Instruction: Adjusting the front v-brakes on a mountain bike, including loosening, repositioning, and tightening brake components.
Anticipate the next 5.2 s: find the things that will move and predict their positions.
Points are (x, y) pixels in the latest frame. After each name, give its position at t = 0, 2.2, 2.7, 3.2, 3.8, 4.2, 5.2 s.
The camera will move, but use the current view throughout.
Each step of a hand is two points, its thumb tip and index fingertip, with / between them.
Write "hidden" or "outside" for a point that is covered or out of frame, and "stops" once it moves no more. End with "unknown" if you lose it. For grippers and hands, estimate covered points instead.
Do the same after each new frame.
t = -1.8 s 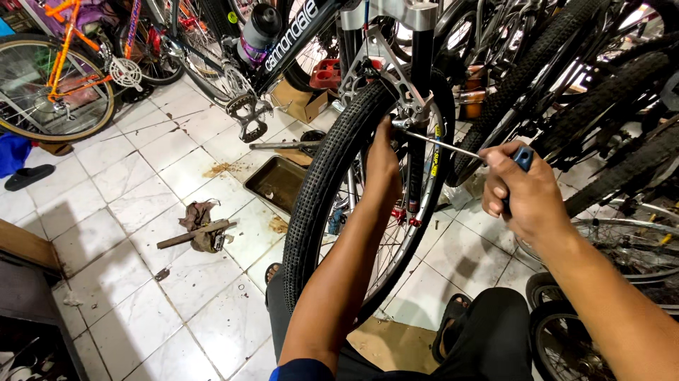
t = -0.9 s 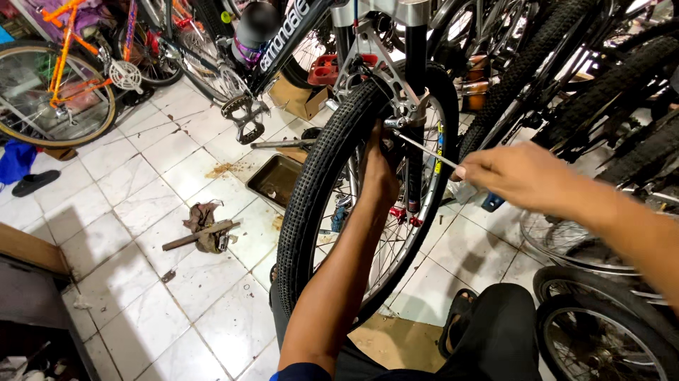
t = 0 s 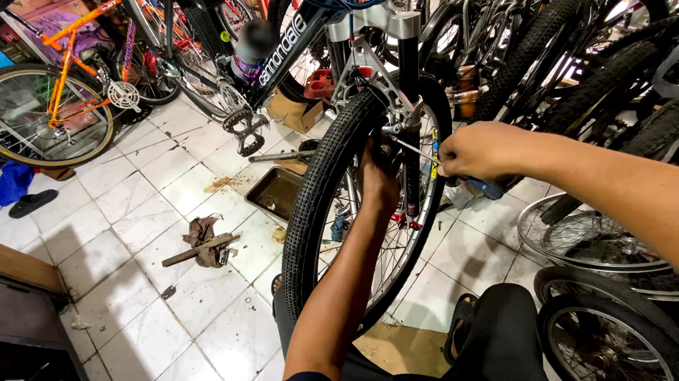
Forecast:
small silver nut: (390, 139) hidden hidden (405, 133) (401, 134) (404, 133) (411, 136)
left hand: (371, 145)/(376, 139) (364, 139)/(369, 134) (377, 169)/(370, 132) (376, 129)/(376, 130) (383, 134)/(384, 128) (381, 129)/(383, 127) (380, 128)/(378, 129)

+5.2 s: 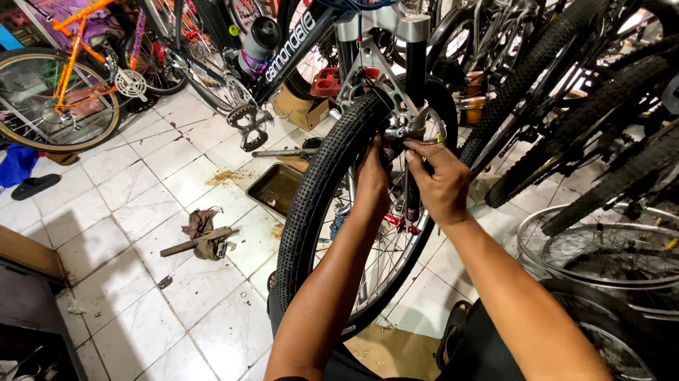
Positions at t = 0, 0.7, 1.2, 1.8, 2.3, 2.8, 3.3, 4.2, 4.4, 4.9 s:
right hand: (405, 151)/(405, 145) (396, 143)/(403, 142) (398, 145)/(403, 146) (422, 188)/(418, 195) (427, 195)/(420, 196) (404, 150)/(406, 145) (401, 146)/(409, 147) (411, 151)/(414, 145) (423, 184)/(423, 182) (435, 171)/(417, 181)

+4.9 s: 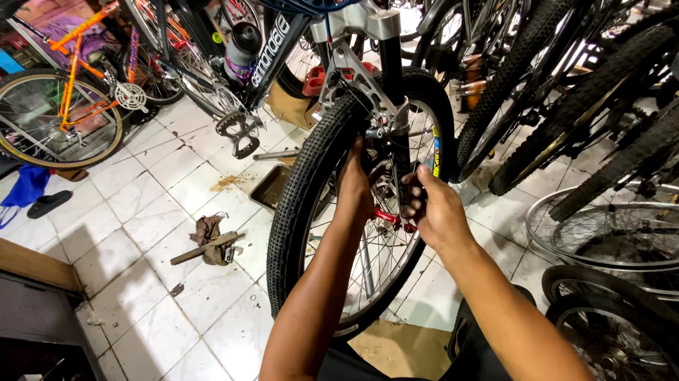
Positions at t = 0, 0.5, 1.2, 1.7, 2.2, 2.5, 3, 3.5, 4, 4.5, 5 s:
left hand: (362, 137)/(360, 138) (358, 143)/(357, 145) (359, 138)/(364, 135) (372, 153)/(371, 141) (362, 138)/(369, 135) (363, 141)/(370, 142) (364, 138)/(365, 133) (358, 139)/(365, 145) (357, 141)/(361, 141) (360, 138)/(364, 139) (361, 130)/(363, 128)
right hand: (421, 167)/(404, 178) (404, 159)/(398, 156) (380, 143)/(386, 142) (381, 142)/(385, 142) (380, 145)/(382, 144) (385, 143)/(391, 144) (380, 142)/(386, 146) (383, 142)/(386, 145) (381, 145)/(384, 145) (379, 144)/(386, 144) (371, 141)/(377, 141)

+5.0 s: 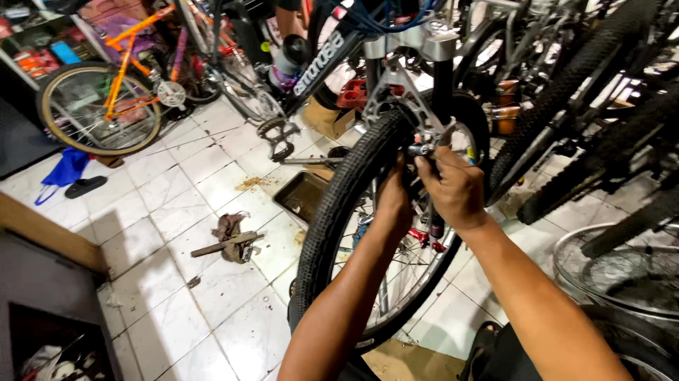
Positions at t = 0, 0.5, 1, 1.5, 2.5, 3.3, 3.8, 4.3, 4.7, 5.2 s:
black brake pad with threaded post: hidden hidden hidden hidden hidden (401, 246) (417, 273) (416, 267) (417, 282) hidden
small silver nut: hidden hidden hidden hidden hidden hidden hidden hidden (452, 270) (434, 272)
left hand: (405, 145)/(404, 143) (396, 160)/(396, 157) (404, 152)/(401, 148) (402, 149)/(402, 154) (400, 167)/(419, 196) (393, 246)/(416, 246) (417, 278)/(419, 267) (423, 273)/(422, 269) (417, 287)/(418, 281) (433, 283)/(434, 269)
right hand: (414, 156)/(420, 157) (420, 159)/(434, 165) (417, 161)/(428, 162) (424, 159)/(426, 157) (433, 297)/(428, 299) (445, 295)/(443, 294) (429, 271)/(428, 271) (435, 276)/(433, 269) (467, 257)/(451, 256) (457, 254)/(432, 250)

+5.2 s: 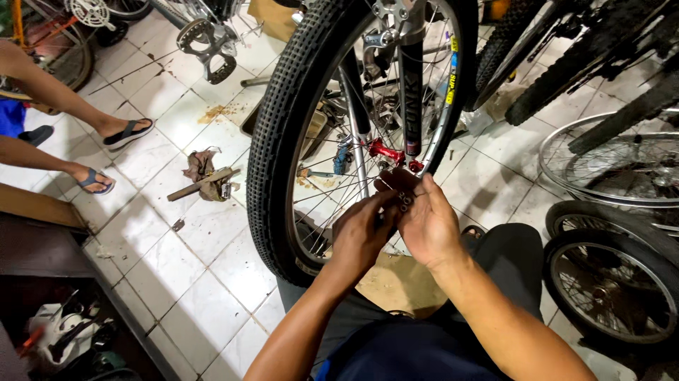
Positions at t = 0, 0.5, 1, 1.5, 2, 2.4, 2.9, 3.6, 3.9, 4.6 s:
black brake pad with threaded post: hidden hidden hidden hidden (357, 154) (359, 139) (366, 142) (378, 149) (371, 162) (389, 177)
small silver nut: (405, 199) hidden hidden hidden hidden hidden hidden hidden hidden (416, 165)
small silver washer: hidden hidden hidden (397, 172) (404, 139) (389, 148) (390, 136) (385, 153) hidden hidden
left hand: (403, 213)/(404, 197) (402, 219)/(411, 198) (417, 208)/(418, 197) (393, 175)/(390, 166) (343, 143)/(371, 136) (349, 138)/(365, 118) (353, 139)/(368, 120) (366, 145)/(381, 131) (365, 145)/(378, 136) (402, 176)/(404, 166)
right hand: (431, 177)/(402, 175) (429, 177)/(398, 175) (424, 179)/(399, 178) (404, 170)/(404, 172) (403, 145)/(405, 125) (390, 155)/(387, 135) (382, 146)/(379, 126) (380, 162)/(378, 145) (434, 125)/(407, 120) (451, 131)/(408, 130)

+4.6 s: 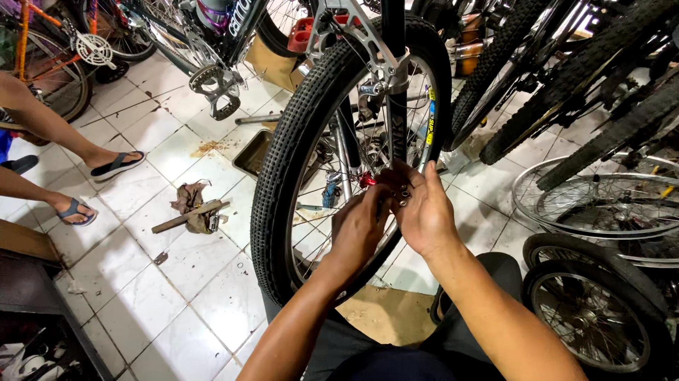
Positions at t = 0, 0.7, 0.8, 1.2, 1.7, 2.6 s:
black brake pad with threaded post: (381, 203) hidden hidden hidden (366, 199) (373, 201)
left hand: (393, 202)/(394, 193) (388, 196)/(386, 191) (387, 197)/(385, 193) (348, 183)/(379, 178) (362, 189)/(366, 177) (362, 187)/(361, 172)
right hand: (434, 163)/(397, 162) (390, 189)/(393, 200) (387, 190)/(393, 200) (404, 189)/(403, 191) (397, 193)/(395, 197) (382, 192)/(381, 183)

